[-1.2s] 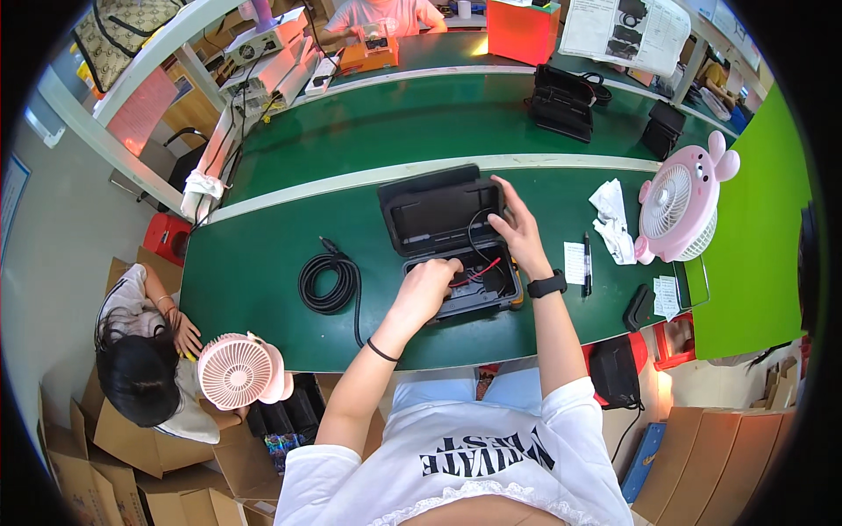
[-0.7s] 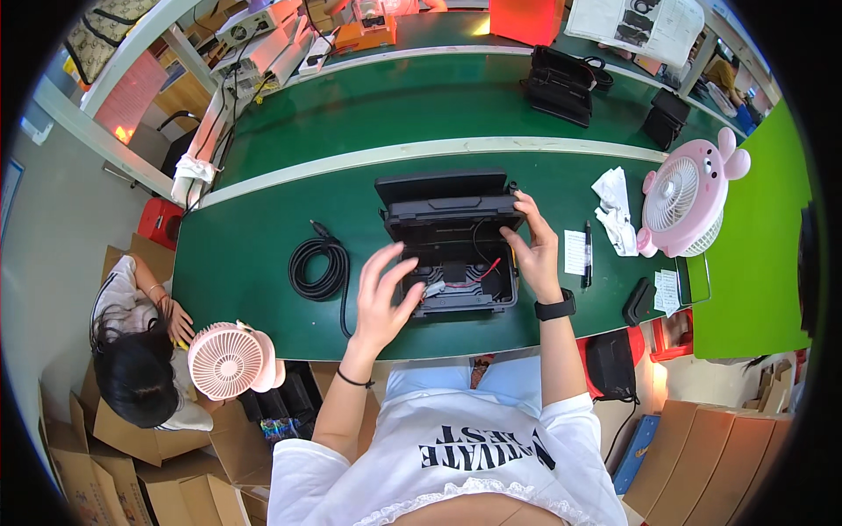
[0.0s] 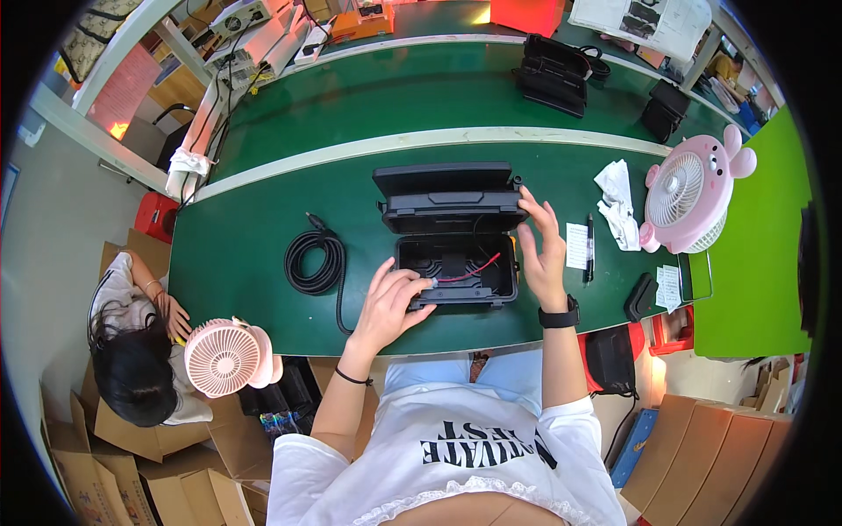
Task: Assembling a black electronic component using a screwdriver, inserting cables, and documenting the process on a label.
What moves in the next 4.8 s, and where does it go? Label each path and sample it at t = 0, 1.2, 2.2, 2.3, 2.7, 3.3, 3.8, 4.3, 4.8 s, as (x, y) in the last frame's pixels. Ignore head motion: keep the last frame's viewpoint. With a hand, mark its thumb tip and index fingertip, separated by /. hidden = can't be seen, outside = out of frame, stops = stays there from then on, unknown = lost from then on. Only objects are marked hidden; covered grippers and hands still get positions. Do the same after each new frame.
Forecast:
left hand: (432, 304)/(427, 282) (442, 282)/(426, 257) (443, 295)/(427, 270) (442, 299)/(426, 274) (442, 305)/(426, 282) (447, 314)/(418, 289) (437, 281)/(401, 262) (428, 275)/(403, 264) (430, 275)/(405, 264)
right hand: (521, 227)/(519, 201) (515, 198)/(512, 167) (509, 197)/(507, 166) (509, 198)/(508, 167) (512, 201)/(510, 171) (525, 247)/(520, 225) (478, 298)/(514, 254) (480, 289)/(509, 271) (482, 284)/(503, 251)

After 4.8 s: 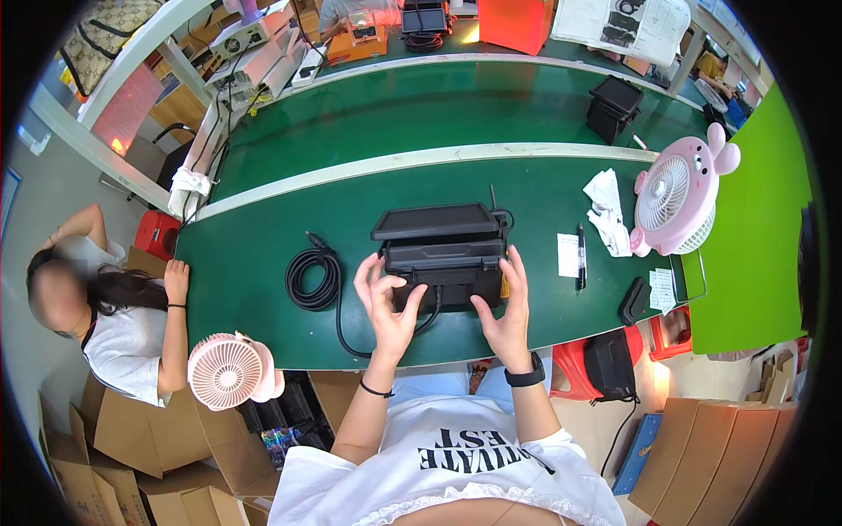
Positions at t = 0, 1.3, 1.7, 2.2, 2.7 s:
black plastic case with hinged lid and cable: (443, 259) (424, 241) (424, 234) (430, 222) (430, 221)
yellow-handled screwdriver: (501, 250) (501, 250) (518, 252) (473, 274) (474, 274)
left hand: (427, 289)/(402, 278) (401, 267)/(365, 238) (438, 229)/(432, 181) (408, 193)/(400, 175) (402, 200)/(409, 189)
right hand: (478, 296)/(496, 263) (502, 279)/(509, 258) (530, 297)/(535, 283) (501, 319)/(503, 308) (496, 318)/(500, 302)

